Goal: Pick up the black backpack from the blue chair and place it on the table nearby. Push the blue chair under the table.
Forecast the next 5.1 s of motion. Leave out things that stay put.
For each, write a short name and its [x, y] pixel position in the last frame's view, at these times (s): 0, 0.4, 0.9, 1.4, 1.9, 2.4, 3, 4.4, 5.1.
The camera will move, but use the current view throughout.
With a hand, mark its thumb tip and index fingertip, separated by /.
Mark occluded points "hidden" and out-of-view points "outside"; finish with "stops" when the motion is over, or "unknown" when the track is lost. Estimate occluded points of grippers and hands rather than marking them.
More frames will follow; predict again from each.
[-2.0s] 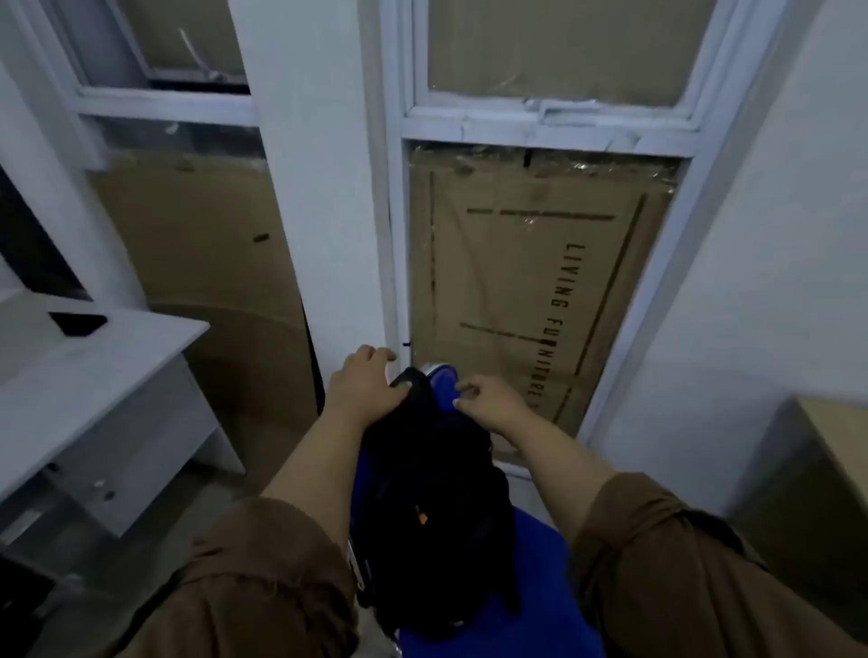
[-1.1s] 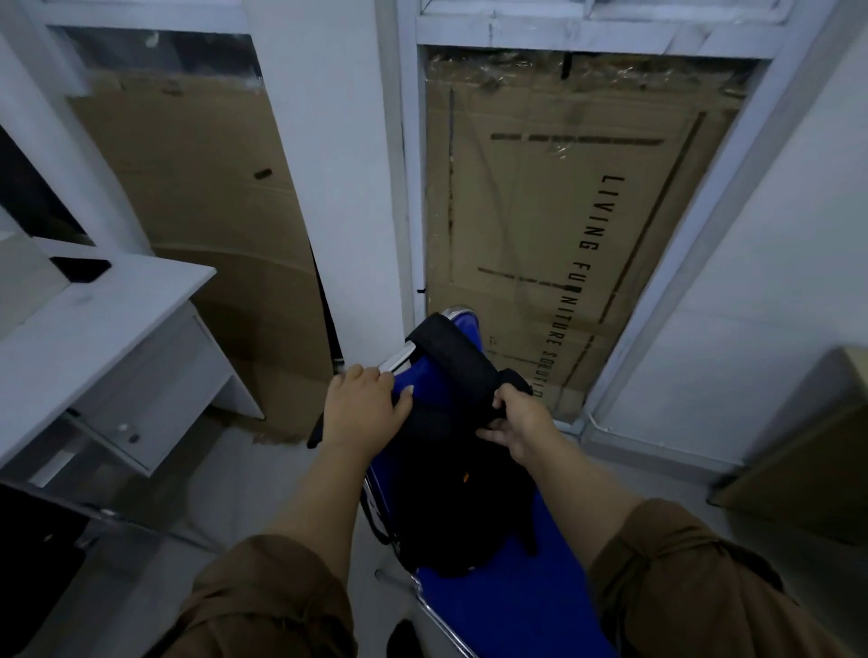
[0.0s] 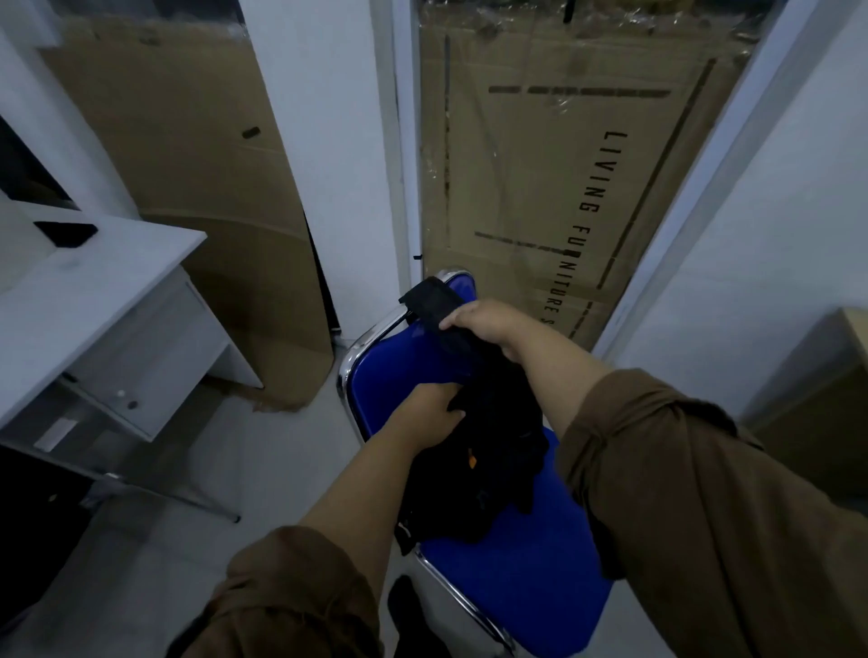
black backpack: [475, 454] [474, 448] [504, 463] [598, 499] outside hidden hidden outside outside
left hand: [462, 411]/[466, 403] [463, 400]/[473, 394] [511, 391]/[513, 396] [625, 375]/[625, 360] outside unknown
right hand: [445, 323]/[444, 326] [495, 319]/[493, 308] [557, 406]/[550, 360] [673, 392]/[678, 404] outside unknown

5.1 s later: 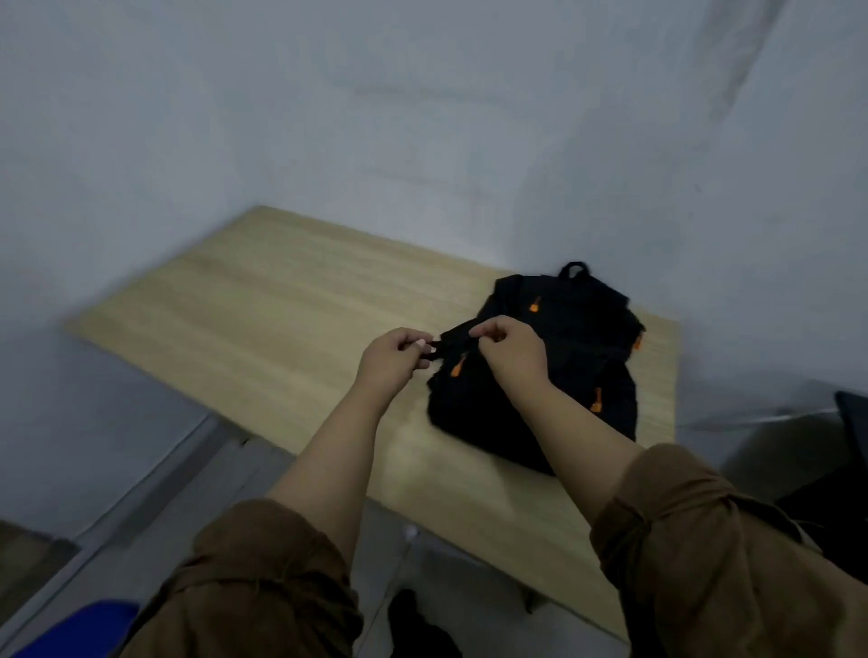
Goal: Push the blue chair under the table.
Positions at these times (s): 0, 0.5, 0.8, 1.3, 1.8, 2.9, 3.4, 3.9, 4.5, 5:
blue chair with chrome frame: [81, 635] [81, 635] [81, 635] [81, 635] outside outside outside [42, 608] [65, 547] [135, 463]
left hand: [419, 345]/[432, 342] outside/[8, 570] outside unknown
right hand: [489, 342]/[469, 336] [95, 541]/[65, 548] outside unknown

